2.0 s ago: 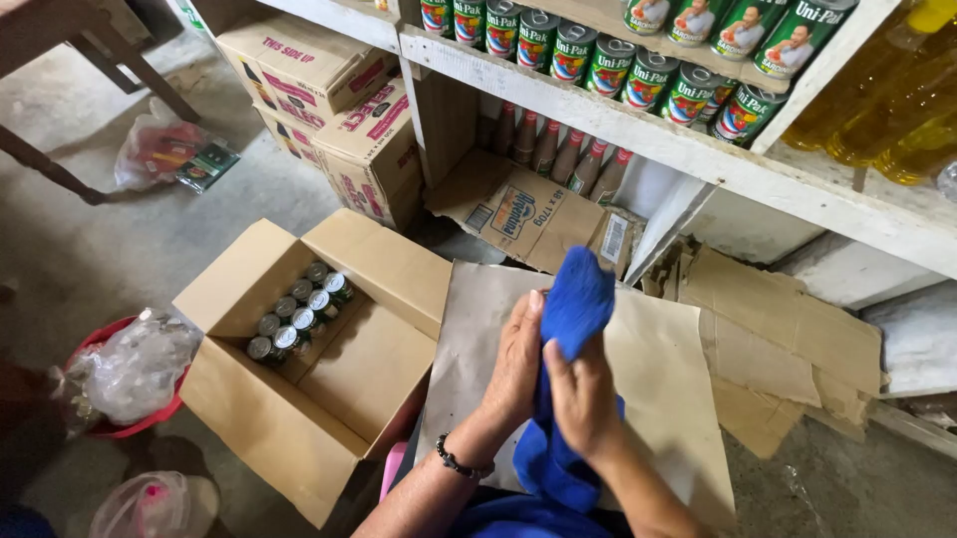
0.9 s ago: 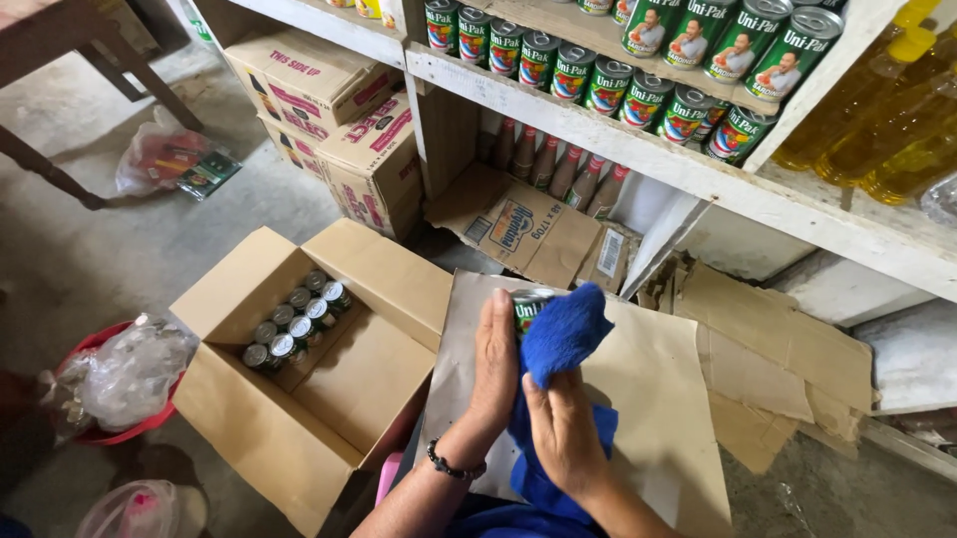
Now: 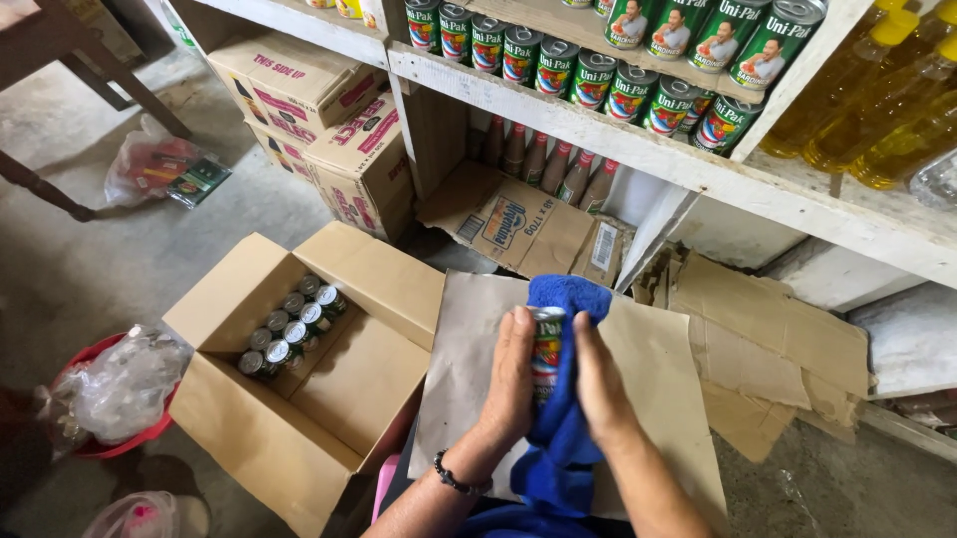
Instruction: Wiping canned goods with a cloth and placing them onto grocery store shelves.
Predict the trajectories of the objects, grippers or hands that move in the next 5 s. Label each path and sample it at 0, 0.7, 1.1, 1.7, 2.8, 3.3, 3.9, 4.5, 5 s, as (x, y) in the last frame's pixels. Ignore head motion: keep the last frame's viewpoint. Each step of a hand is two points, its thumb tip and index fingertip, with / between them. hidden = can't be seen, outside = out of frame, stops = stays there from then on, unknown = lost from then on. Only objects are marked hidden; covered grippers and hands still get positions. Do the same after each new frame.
green Uni-Pak sardine can: (546, 354) (539, 356) (557, 368) (535, 339) (553, 365) (544, 342) (546, 347) (549, 334) (531, 315)
blue cloth: (568, 392) (562, 386) (575, 396) (556, 387) (579, 394) (561, 387) (573, 382) (574, 383) (553, 366)
left hand: (524, 316)/(548, 334) (512, 314)/(543, 339) (518, 318)/(564, 330) (517, 315)/(548, 326) (512, 314)/(557, 331) (526, 312)/(554, 322) (520, 292)/(552, 295) (523, 276)/(550, 285) (514, 282)/(552, 291)
right hand: (588, 321)/(531, 331) (587, 326)/(543, 313) (594, 303)/(560, 317) (567, 328)/(527, 308) (595, 300)/(563, 313) (581, 322)/(531, 311) (581, 283)/(556, 300) (577, 293)/(551, 291) (543, 343)/(529, 319)

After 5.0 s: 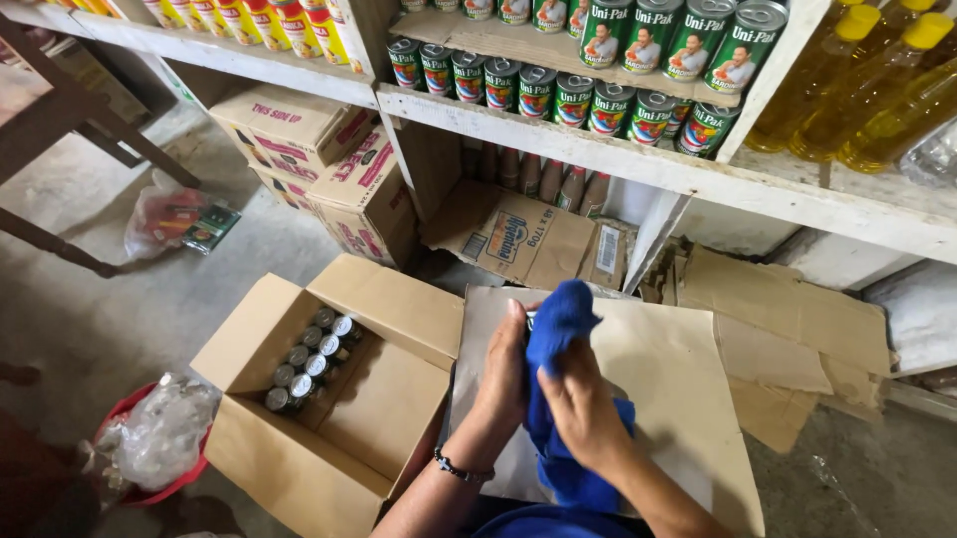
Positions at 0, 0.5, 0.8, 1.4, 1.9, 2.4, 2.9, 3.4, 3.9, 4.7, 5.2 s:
green Uni-Pak sardine can: (531, 336) (540, 352) (542, 351) (569, 352) (561, 357) (567, 359) (538, 323) (541, 322) (531, 328) stops
blue cloth: (556, 386) (565, 397) (565, 406) (583, 400) (586, 388) (590, 396) (574, 385) (576, 385) (574, 389) (567, 415) (567, 412)
left hand: (511, 305)/(551, 309) (500, 307)/(549, 305) (527, 312)/(533, 310) (555, 337)/(564, 315) (528, 312)/(552, 337) (561, 329)/(571, 326) (514, 292)/(538, 304) (540, 300)/(552, 311) (536, 307)/(537, 319) (531, 308)/(513, 314) (533, 306)/(522, 312)
right hand: (543, 364)/(529, 340) (587, 336)/(550, 326) (581, 366)/(554, 357) (610, 324)/(581, 318) (608, 325)/(566, 309) (604, 315)/(565, 320) (568, 377)/(559, 382) (558, 381)/(551, 347) (555, 379)/(558, 352) (560, 400)/(550, 385) (570, 383)/(567, 359)

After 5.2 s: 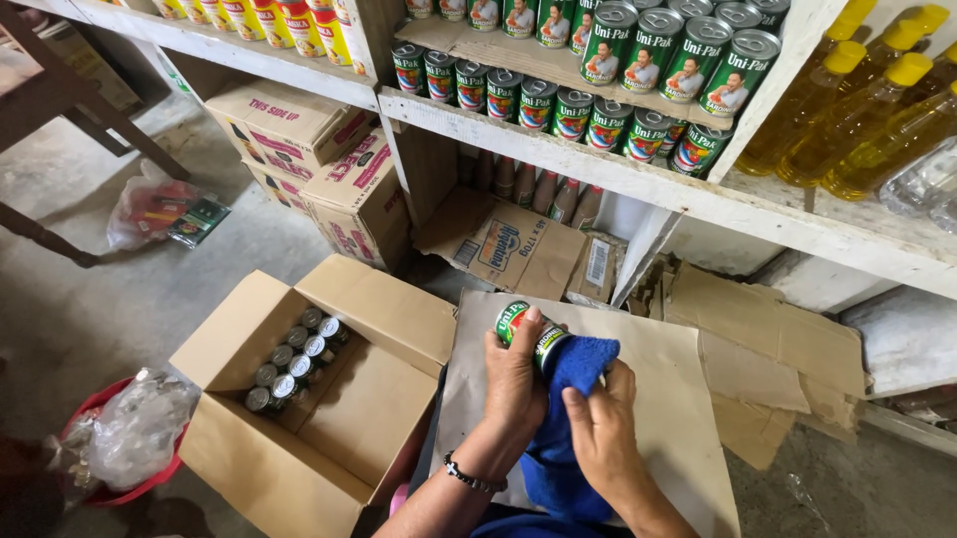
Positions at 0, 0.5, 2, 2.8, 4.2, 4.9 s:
green Uni-Pak sardine can: (531, 336) (530, 331) (523, 330) (542, 333) (568, 386) (520, 355)
blue cloth: (562, 423) (560, 422) (554, 426) (576, 393) (589, 413) (577, 447)
left hand: (534, 315)/(521, 321) (535, 312)/(520, 320) (532, 316)/(510, 314) (555, 369)/(534, 324) (602, 447)/(578, 356) (493, 326)/(539, 336)
right hand: (566, 393)/(564, 369) (567, 391)/(568, 380) (557, 402)/(564, 398) (547, 397)/(538, 361) (602, 378)/(588, 392) (539, 471)/(558, 468)

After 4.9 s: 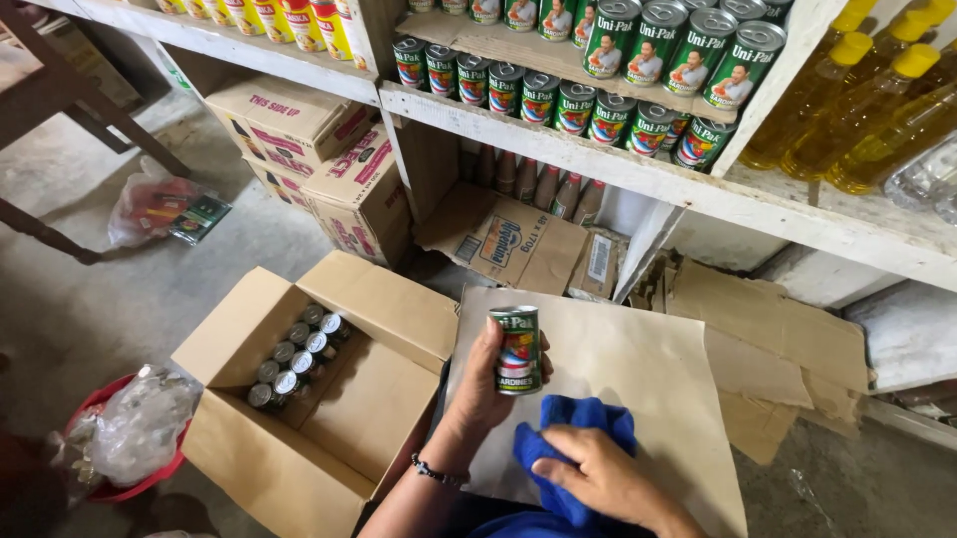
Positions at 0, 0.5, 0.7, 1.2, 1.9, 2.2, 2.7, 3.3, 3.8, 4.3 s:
green Uni-Pak sardine can: (516, 350) (567, 385) (551, 347) (553, 356) (554, 370) (555, 376) (560, 368) (572, 376) (552, 363) (499, 375)
blue cloth: (574, 441) (580, 436) (563, 425) (572, 426) (581, 418) (592, 418) (591, 416) (591, 422) (589, 425) (588, 442)
left hand: (489, 320)/(535, 330) (551, 352)/(567, 359) (533, 327)/(558, 331) (545, 347)/(570, 342) (584, 390)/(574, 334) (564, 413)/(571, 354) (566, 392)/(568, 342) (567, 407)/(579, 348) (562, 387)/(561, 340) (511, 387)/(506, 344)
right hand: (536, 465)/(555, 462) (601, 370)/(596, 337) (563, 404)/(565, 360) (562, 366)/(560, 321) (563, 386)/(553, 365) (590, 394)/(575, 380) (588, 377)/(578, 357) (591, 364)/(588, 346) (587, 379)/(579, 361) (611, 393)/(599, 374)

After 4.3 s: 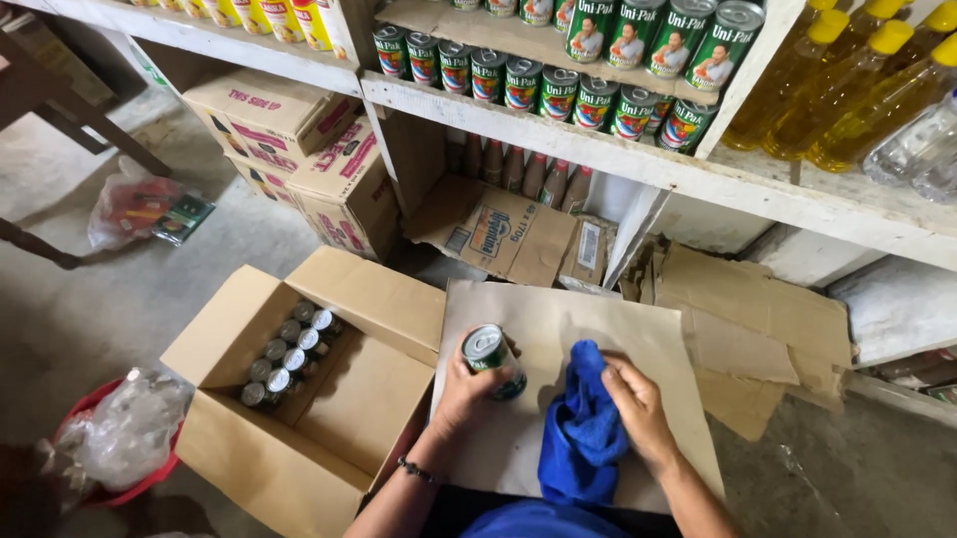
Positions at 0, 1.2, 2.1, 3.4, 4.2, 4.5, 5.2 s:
green Uni-Pak sardine can: (493, 362) (537, 324) (520, 320) (527, 312) (501, 300) (515, 307) (563, 251)
blue cloth: (582, 426) (565, 421) (559, 400) (557, 402) (564, 431) (549, 425) (549, 425)
left hand: (504, 373)/(499, 332) (517, 306)/(552, 317) (514, 294)/(522, 302) (510, 299)/(543, 311) (470, 272)/(515, 279) (476, 268)/(525, 265) (576, 279)/(560, 235)
right hand: (604, 377)/(592, 359) (542, 365)/(545, 329) (538, 372)/(544, 325) (525, 374)/(524, 330) (535, 444)/(510, 418) (561, 440)/(543, 429) (565, 237)/(565, 205)

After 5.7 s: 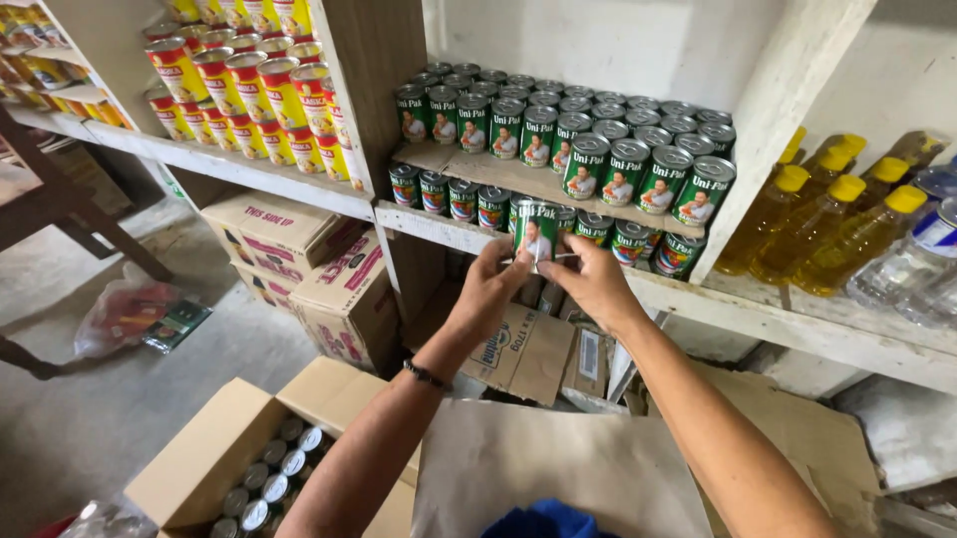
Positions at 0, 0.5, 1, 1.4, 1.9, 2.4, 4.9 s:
green Uni-Pak sardine can: (535, 235) (541, 159) (553, 154) (552, 150) (553, 145) (546, 151) hidden
left hand: (533, 254)/(526, 242) (542, 182)/(537, 160) (547, 174)/(535, 158) (546, 172)/(534, 158) (538, 176)/(528, 148) (543, 410)/(528, 385) (262, 499)/(253, 481)
right hand: (538, 269)/(546, 239) (542, 190)/(563, 152) (552, 193)/(558, 152) (549, 206)/(550, 167) (549, 205)/(546, 165) (551, 443)/(547, 411) unknown

